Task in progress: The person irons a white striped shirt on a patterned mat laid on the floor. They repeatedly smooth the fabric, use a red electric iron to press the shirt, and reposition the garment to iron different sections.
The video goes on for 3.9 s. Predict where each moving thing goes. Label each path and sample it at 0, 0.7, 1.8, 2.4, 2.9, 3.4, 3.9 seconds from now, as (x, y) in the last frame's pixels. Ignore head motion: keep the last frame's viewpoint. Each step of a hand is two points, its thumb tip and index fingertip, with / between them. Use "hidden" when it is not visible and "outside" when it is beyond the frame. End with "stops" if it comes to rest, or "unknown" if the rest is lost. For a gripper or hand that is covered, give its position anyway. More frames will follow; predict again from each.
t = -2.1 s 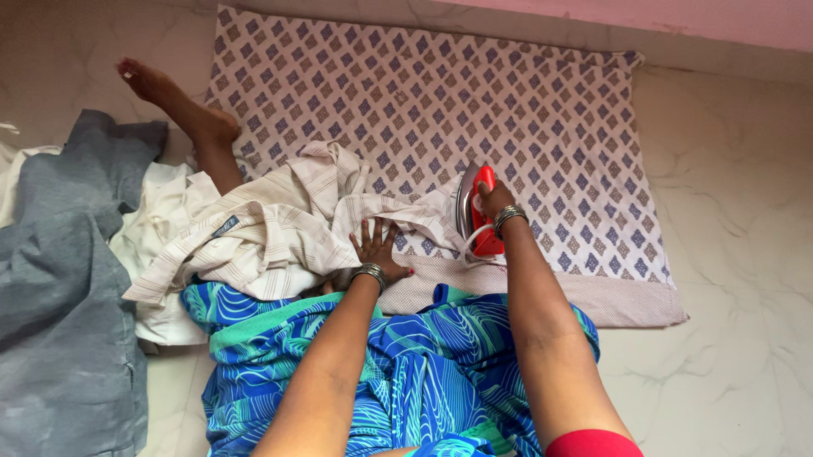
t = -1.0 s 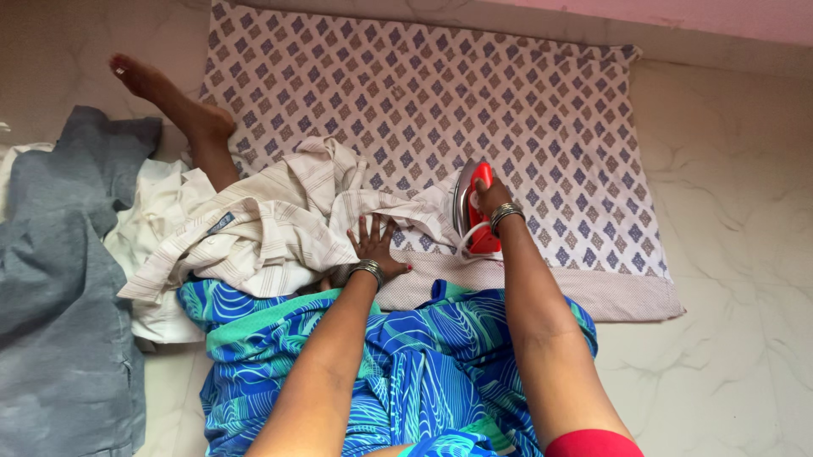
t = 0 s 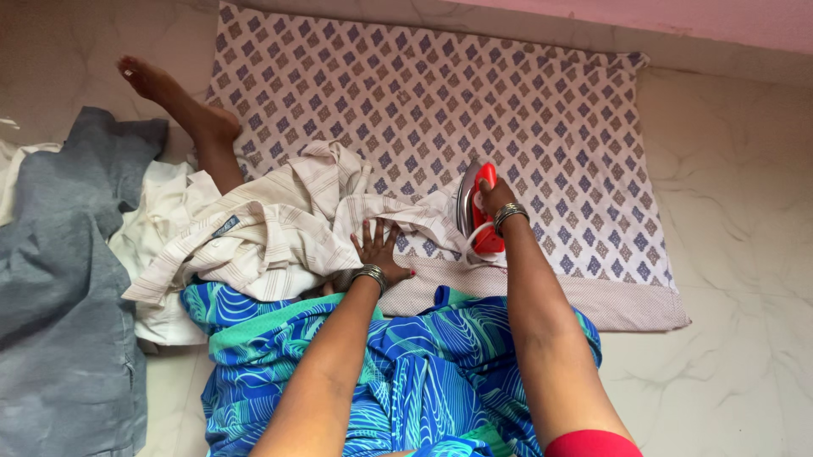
red electric iron: (479, 208) (485, 225) (609, 206) (588, 220) (583, 218) (600, 227) (600, 227)
white striped shirt: (291, 228) (285, 226) (291, 239) (292, 234) (303, 240) (294, 241) (295, 229)
left hand: (414, 276)/(395, 224) (409, 273)/(388, 225) (462, 263)/(472, 248) (451, 256)/(451, 251) (468, 229)/(462, 227) (449, 217)/(449, 213) (434, 182)/(431, 173)
right hand: (482, 180)/(484, 190) (497, 198)/(499, 208) (580, 221)/(604, 210) (559, 237)/(572, 223) (557, 239)/(581, 227) (478, 268)/(488, 235) (478, 256)/(476, 251)

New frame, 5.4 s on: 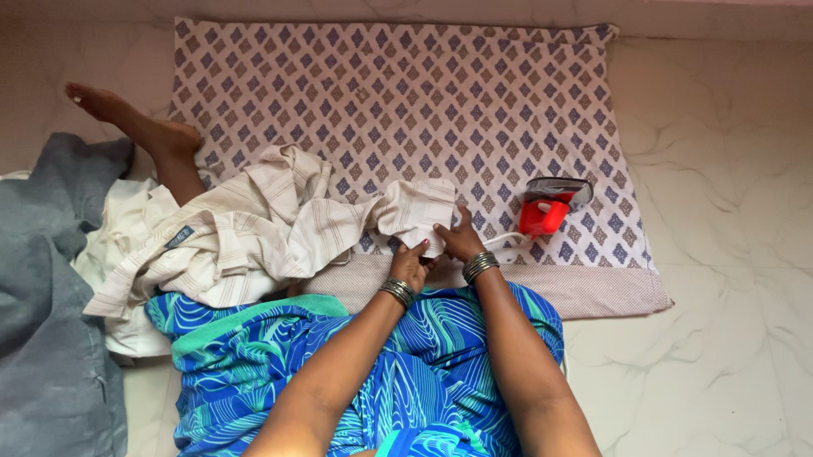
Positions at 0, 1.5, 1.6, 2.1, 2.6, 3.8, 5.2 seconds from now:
red electric iron: (550, 207) (550, 207) (550, 207) (550, 207) (550, 207) (550, 207) (453, 221)
white striped shirt: (262, 231) (275, 231) (273, 231) (274, 229) (280, 227) (270, 229) (270, 234)
left hand: (427, 241)/(422, 232) (463, 261)/(461, 257) (473, 271)/(474, 267) (431, 241)/(431, 217) (424, 253)/(425, 225) (407, 260)/(424, 234) (405, 282)/(411, 254)
right hand: (436, 229)/(463, 208) (467, 185)/(453, 156) (472, 183)/(460, 150) (439, 202)/(441, 179) (423, 218)/(445, 167) (539, 230)/(557, 234) (464, 194)/(455, 197)

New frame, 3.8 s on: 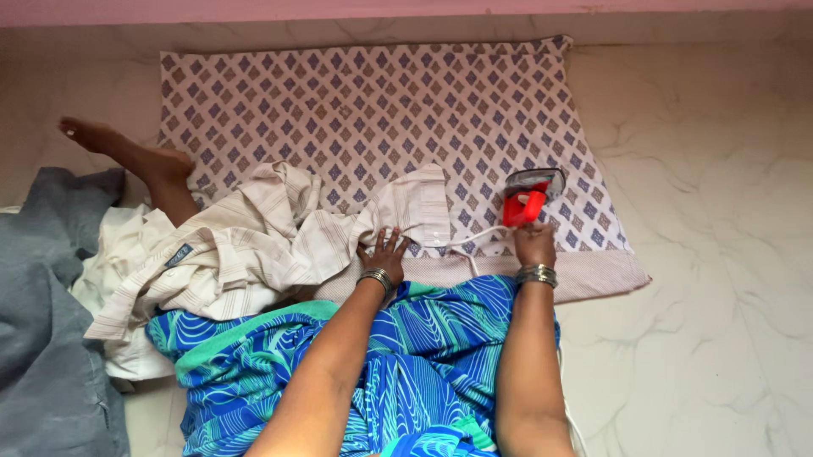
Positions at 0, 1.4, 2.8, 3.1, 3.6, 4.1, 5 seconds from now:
red electric iron: (530, 198) (435, 220) (437, 219) (436, 224) (433, 205) (439, 222) (439, 203)
left hand: (393, 263)/(408, 237) (393, 284)/(397, 257) (397, 285)/(401, 255) stops
right hand: (514, 224)/(531, 227) (442, 195)/(434, 199) (436, 200)/(447, 179) (435, 207)/(446, 186) (430, 188)/(443, 167) (436, 202)/(449, 181) (439, 181)/(456, 164)

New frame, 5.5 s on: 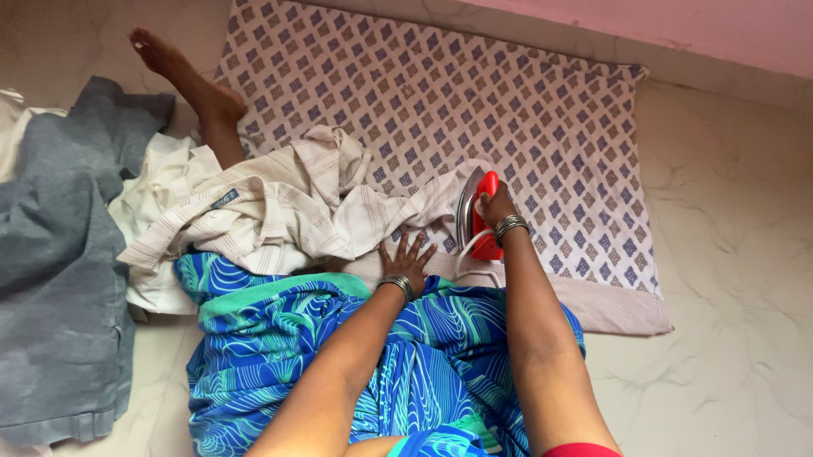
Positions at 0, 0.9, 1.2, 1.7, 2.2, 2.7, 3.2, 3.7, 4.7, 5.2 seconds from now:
red electric iron: (479, 213) (475, 202) (476, 208) (480, 224) (482, 211) (484, 198) (475, 204) (475, 201) (471, 218) (474, 196)
left hand: (427, 274)/(435, 245) (426, 273)/(435, 244) (427, 274)/(436, 245) (420, 280)/(429, 253) (420, 309)/(427, 297) (414, 280)/(422, 274) (397, 259)/(403, 240) (395, 259)/(387, 224) (397, 267)/(387, 219) (395, 267)/(384, 222)
right hand: (483, 195)/(502, 181) (476, 183)/(491, 169) (477, 187)/(496, 172) (492, 209)/(510, 192) (488, 230)/(503, 201) (491, 210)/(506, 184) (478, 220)/(496, 187) (483, 212)/(498, 181) (479, 228)/(494, 198) (484, 204)/(495, 176)

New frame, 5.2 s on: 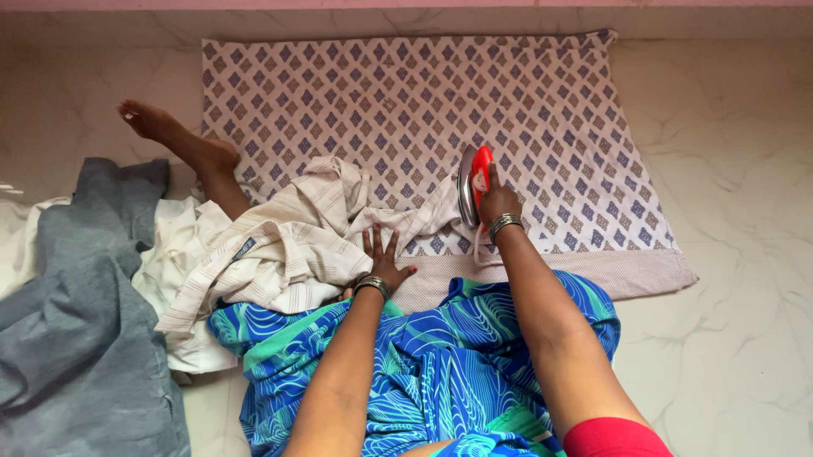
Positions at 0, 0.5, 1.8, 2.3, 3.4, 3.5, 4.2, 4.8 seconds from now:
red electric iron: (476, 187) (479, 216) (474, 212) (474, 190) (477, 203) (477, 201) (475, 206) (473, 183)
right hand: (488, 192)/(493, 162) (490, 224)/(497, 193) (486, 218)/(492, 189) (483, 196)/(489, 166) (489, 211)/(494, 180) (488, 207)/(492, 176) (489, 215)/(493, 182) (485, 193)/(489, 160)

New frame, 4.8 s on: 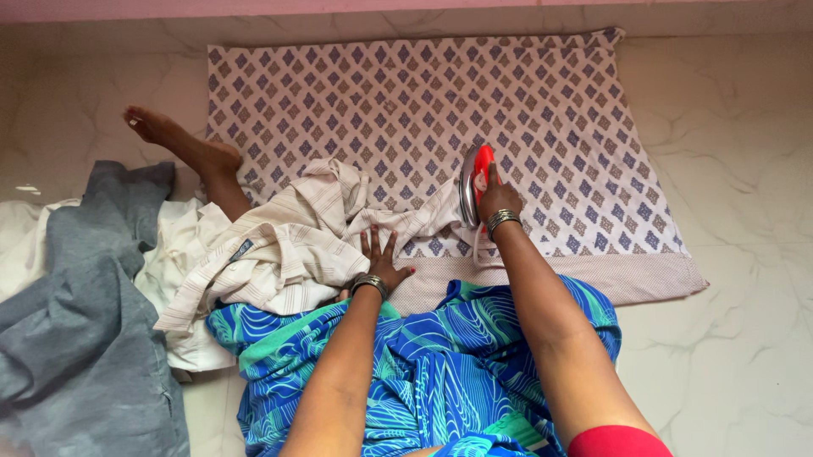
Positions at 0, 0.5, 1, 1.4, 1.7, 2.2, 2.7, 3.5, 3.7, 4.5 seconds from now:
red electric iron: (478, 184) (477, 215) (474, 202) (474, 200) (477, 224) (486, 238) (542, 182) (596, 192) (591, 193) (583, 194)
left hand: (414, 273)/(393, 231) (414, 271)/(392, 230) (413, 272)/(393, 230) (412, 270)/(392, 230) (413, 270)/(392, 230) (412, 271)/(392, 230) (408, 271)/(388, 230) (409, 271)/(389, 230) (408, 271)/(388, 230) (393, 268)/(385, 242)
right hand: (490, 194)/(494, 161) (490, 216)/(495, 187) (488, 209)/(491, 177) (487, 206)/(490, 173) (493, 230)/(498, 196) (488, 219)/(493, 222) (535, 205)/(545, 186) (580, 217)/(587, 200) (579, 219)/(592, 203) (471, 214)/(478, 195)

